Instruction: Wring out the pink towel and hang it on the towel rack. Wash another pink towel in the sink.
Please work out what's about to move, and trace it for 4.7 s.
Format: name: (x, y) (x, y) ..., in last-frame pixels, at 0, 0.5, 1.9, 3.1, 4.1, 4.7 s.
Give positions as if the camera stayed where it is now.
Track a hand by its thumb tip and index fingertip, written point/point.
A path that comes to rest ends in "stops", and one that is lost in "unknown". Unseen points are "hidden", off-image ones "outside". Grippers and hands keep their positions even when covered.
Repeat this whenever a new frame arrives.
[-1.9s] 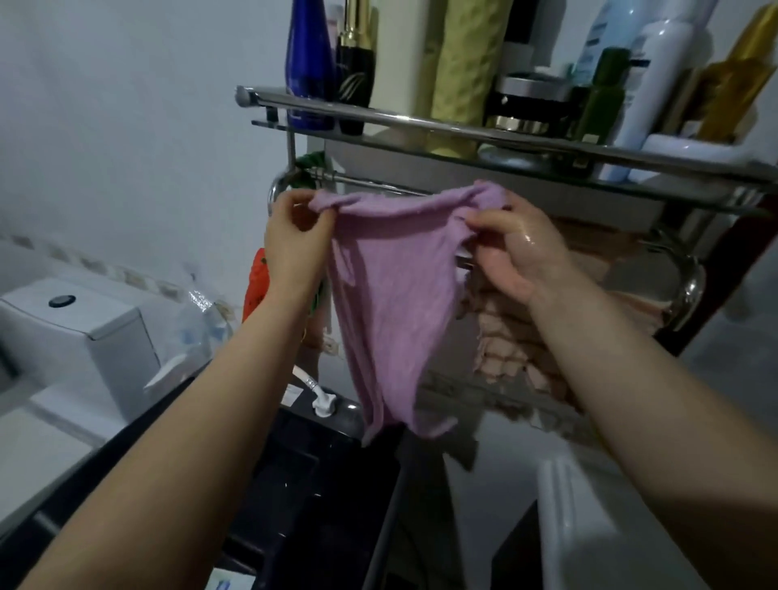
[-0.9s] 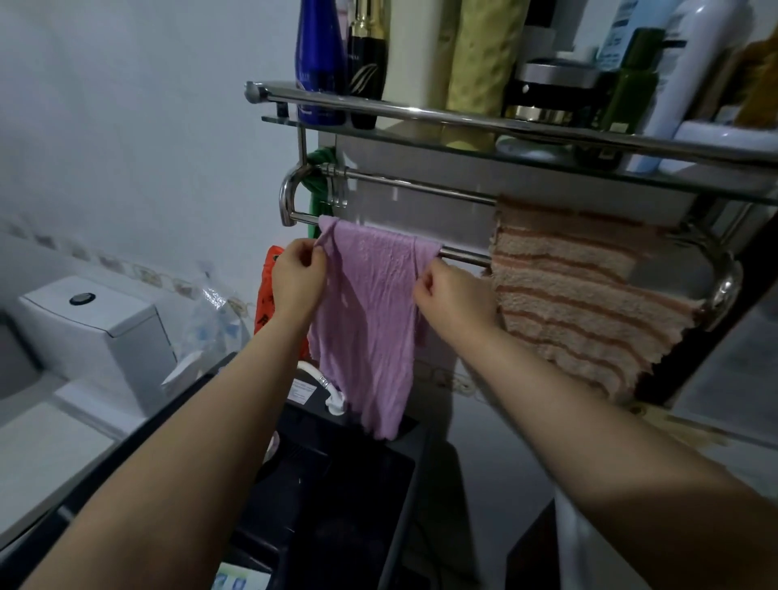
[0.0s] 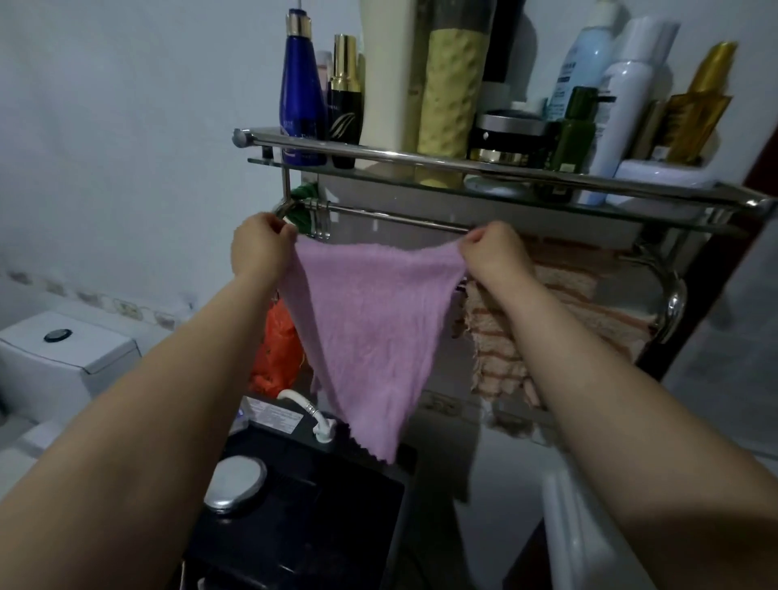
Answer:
left hand: (291, 225)/(287, 227) (340, 256)/(336, 252) outside outside outside outside
right hand: (463, 238)/(464, 239) (450, 274)/(446, 272) outside outside outside outside

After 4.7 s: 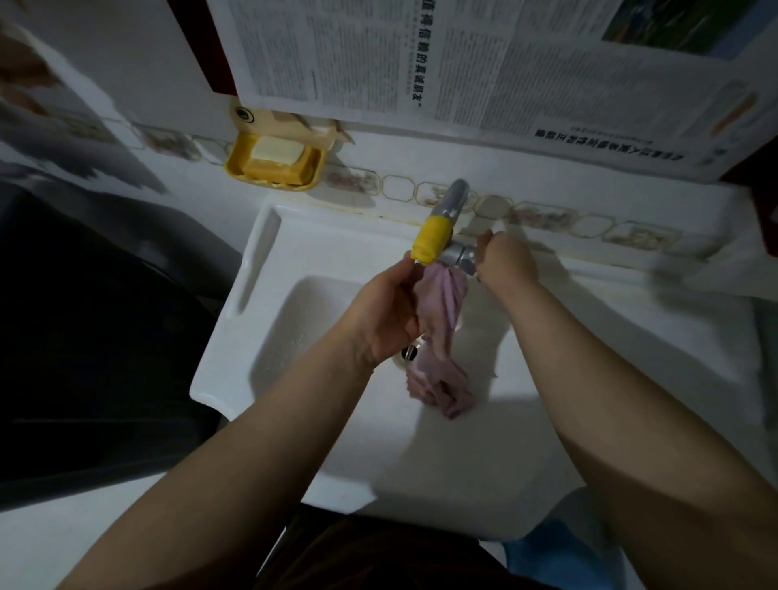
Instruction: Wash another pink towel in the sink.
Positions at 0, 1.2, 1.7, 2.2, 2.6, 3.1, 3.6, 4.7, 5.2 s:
pink towel: (438, 341) (428, 331) (400, 330) (416, 358) (416, 354) (411, 345) (417, 329) (422, 367) (415, 339)
metal faucet lever handle: (474, 257) (487, 248) stops
left hand: (415, 265)/(438, 275) (395, 257)/(426, 274) (388, 274)/(382, 303) (415, 276)/(433, 289) (413, 275)/(430, 289) (400, 245)/(426, 299) (394, 269)/(397, 299) (415, 270)/(438, 293) (399, 272)/(389, 304)
right hand: (487, 229)/(486, 255) (454, 233)/(466, 285) (435, 250)/(427, 266) (409, 255)/(409, 282) (408, 252)/(412, 283) (403, 277)/(414, 310) (426, 234)/(425, 255) (419, 253)/(424, 277) (428, 260)/(426, 267)

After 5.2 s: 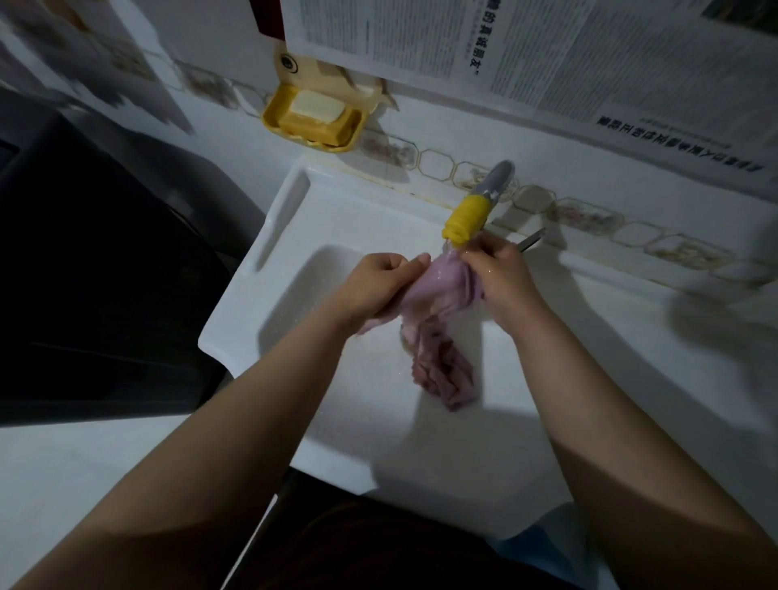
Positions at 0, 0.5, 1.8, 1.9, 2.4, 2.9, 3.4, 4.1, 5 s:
pink towel: (438, 319) (441, 363) (439, 363) (441, 357) (437, 346) (439, 321) (457, 314) (438, 342) (437, 324)
left hand: (425, 251)/(409, 284) (431, 252)/(444, 268) (435, 241)/(453, 265) (438, 242)/(459, 268) (428, 235)/(454, 268) (435, 238)/(433, 272) (435, 230)/(425, 269) (437, 216)/(441, 246) (458, 240)/(452, 246)
right hand: (456, 244)/(454, 251) (433, 234)/(434, 265) (424, 226)/(423, 264) (439, 215)/(438, 247) (429, 228)/(438, 260) (446, 254)/(442, 257) (479, 213)/(471, 233) (433, 226)/(434, 250) (408, 284)/(418, 296)

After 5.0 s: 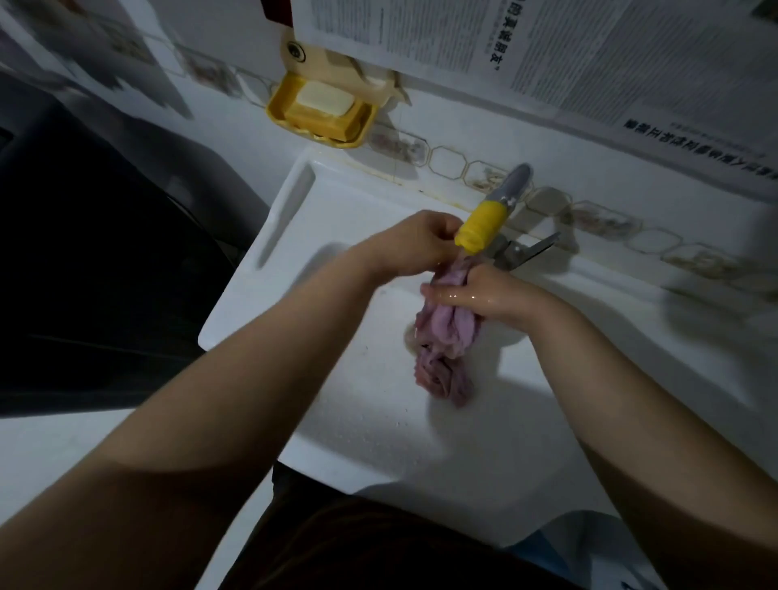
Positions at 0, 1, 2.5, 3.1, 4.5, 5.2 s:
pink towel: (445, 331) (431, 356) (422, 342) (443, 310) (409, 331) (415, 300)
left hand: (470, 245)/(463, 250) (439, 247)/(454, 266) (444, 247)/(451, 258) (455, 260)/(464, 291) (437, 246)/(449, 266) (413, 249)/(392, 273)
right hand: (416, 289)/(426, 301) (440, 232)/(439, 265) (446, 223)/(439, 245) (470, 243)/(462, 257) (428, 230)/(427, 262) (462, 291)/(476, 308)

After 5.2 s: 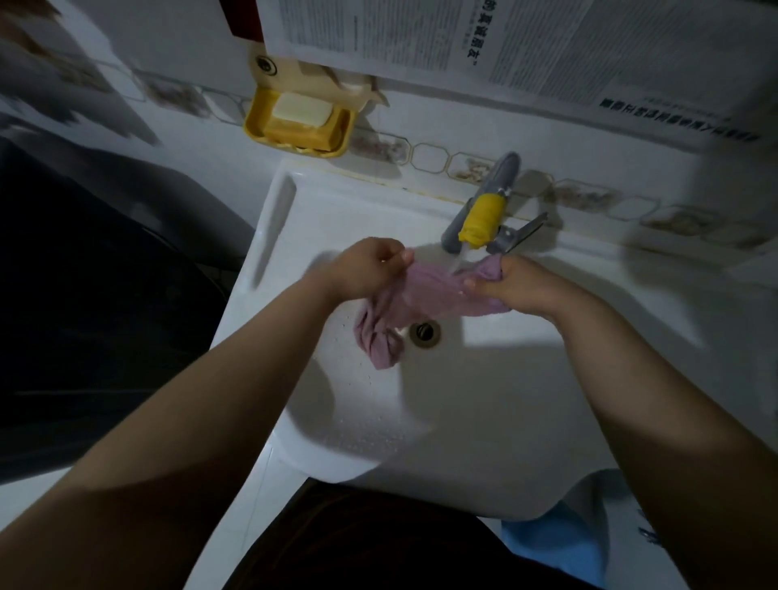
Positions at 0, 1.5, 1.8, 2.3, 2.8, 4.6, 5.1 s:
pink towel: (419, 298) (444, 303) (437, 298) (441, 313) (436, 310) (420, 359) (438, 308)
left hand: (411, 248)/(394, 274) (453, 249)/(472, 283) (402, 259)/(409, 274) (437, 244)/(456, 270) (446, 248)/(472, 275) (437, 278)/(436, 312) (405, 257)/(422, 264)
right hand: (464, 282)/(479, 297) (461, 243)/(464, 264) (461, 276)/(470, 283) (440, 218)/(451, 247) (457, 230)/(467, 238) (473, 238)/(458, 246) (459, 288)/(429, 275)

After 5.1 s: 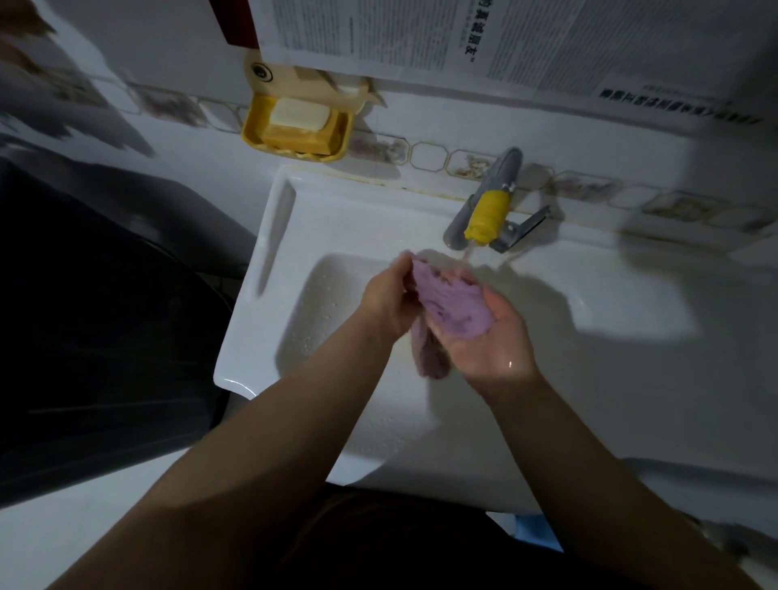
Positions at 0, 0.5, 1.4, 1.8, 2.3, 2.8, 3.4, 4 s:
pink towel: (445, 307) (420, 293) (445, 288) (454, 340) (427, 287) (403, 267) (419, 311) (417, 340)
left hand: (408, 256)/(427, 263) (436, 256)/(430, 271) (404, 244)/(428, 264) (445, 253)/(462, 269) (436, 297)/(428, 312) (374, 218)/(376, 237) (411, 306)/(418, 312) (416, 303)/(436, 325)
right hand: (465, 285)/(435, 274) (476, 329)/(469, 313) (471, 275)/(470, 272) (447, 234)/(445, 260) (443, 234)/(449, 265) (441, 306)/(433, 309) (437, 240)/(434, 243) (443, 232)/(453, 252)

